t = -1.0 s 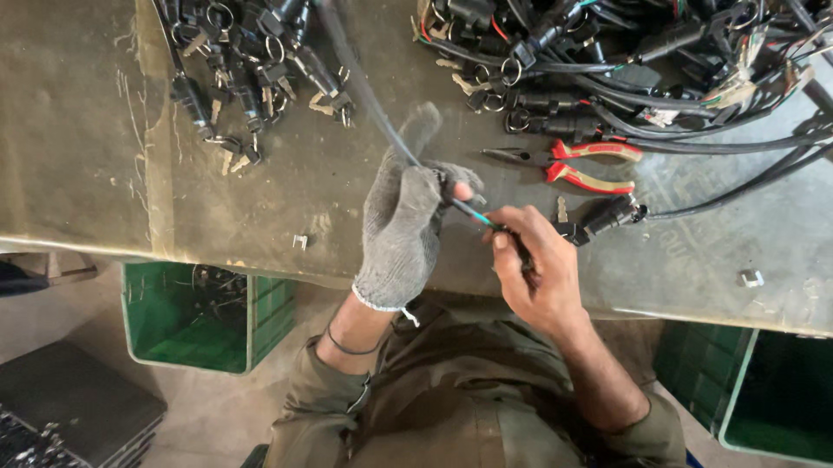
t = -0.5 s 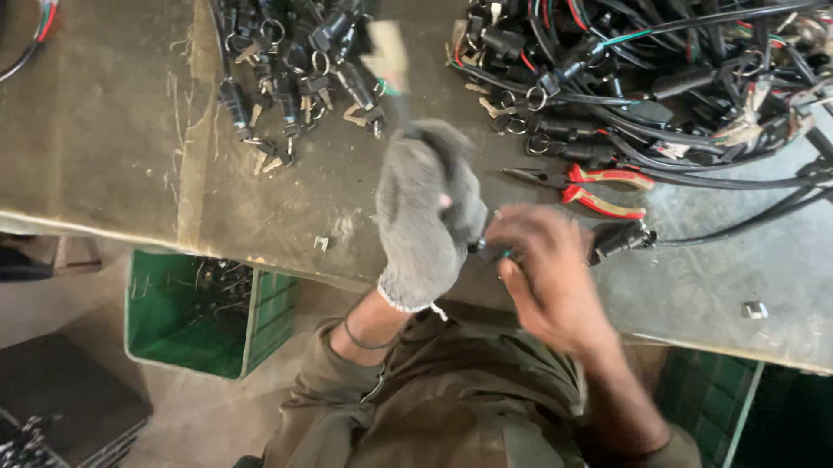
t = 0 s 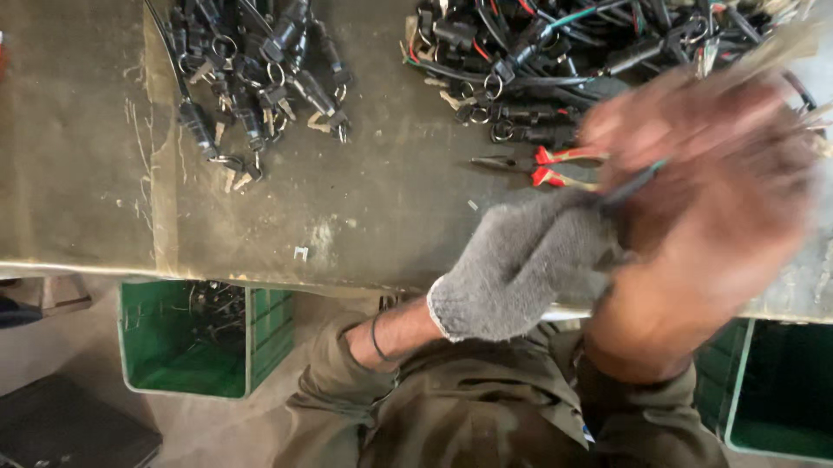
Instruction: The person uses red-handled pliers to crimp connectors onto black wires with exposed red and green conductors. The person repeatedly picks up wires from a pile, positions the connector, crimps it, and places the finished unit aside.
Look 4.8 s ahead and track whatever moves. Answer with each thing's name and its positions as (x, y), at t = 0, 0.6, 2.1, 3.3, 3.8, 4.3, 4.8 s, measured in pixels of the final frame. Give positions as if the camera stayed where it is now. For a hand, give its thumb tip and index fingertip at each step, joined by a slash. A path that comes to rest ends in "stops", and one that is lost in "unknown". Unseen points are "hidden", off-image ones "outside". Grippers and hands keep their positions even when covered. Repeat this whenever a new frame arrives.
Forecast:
black ignition switch with cable: (622, 195) (456, 156) (427, 243) (471, 188) (476, 221) (459, 173) (492, 192)
left hand: (570, 255)/(589, 225) (475, 193)/(492, 186) (486, 245)/(454, 197) (495, 260)/(509, 224) (490, 274)/(499, 257) (455, 220)/(473, 201) (479, 253)/(483, 228)
right hand: (743, 143)/(664, 177) (544, 172)/(551, 119) (504, 242)/(496, 207) (502, 250)/(490, 249) (512, 269)/(482, 271) (513, 208)/(542, 172) (541, 192)/(572, 163)

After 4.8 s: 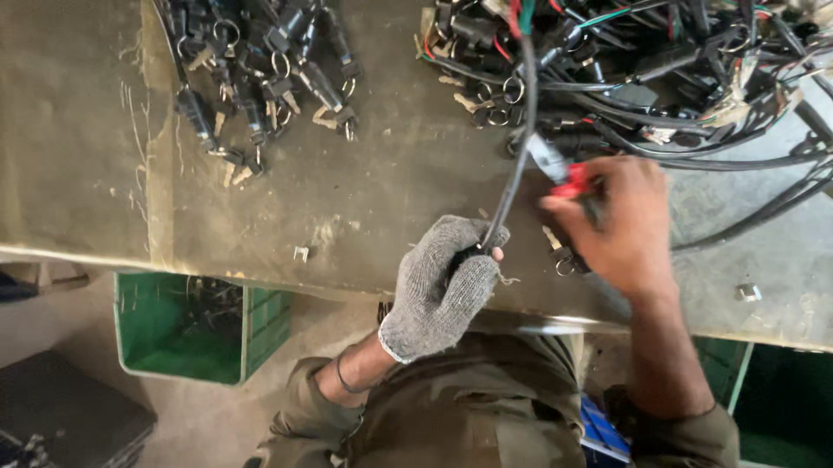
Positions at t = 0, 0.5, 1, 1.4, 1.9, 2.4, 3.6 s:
black ignition switch with cable: (505, 202) (526, 226) (537, 254) (532, 242) (542, 234) (548, 212) (564, 243)
red-handled pliers: (570, 181) (539, 252) (528, 263) (521, 260) (538, 269) (597, 257) (551, 256)
left hand: (487, 265)/(493, 239) (480, 271)/(481, 237) (478, 294)/(478, 230) (490, 292)/(488, 229) (495, 283)/(492, 220) (478, 257)/(496, 216) (529, 306)/(522, 219)
right hand: (554, 201)/(589, 172) (541, 263)/(525, 223) (489, 248)/(529, 243) (505, 272)/(506, 240) (517, 257)/(534, 245) (594, 227)/(627, 237) (521, 260)/(543, 233)

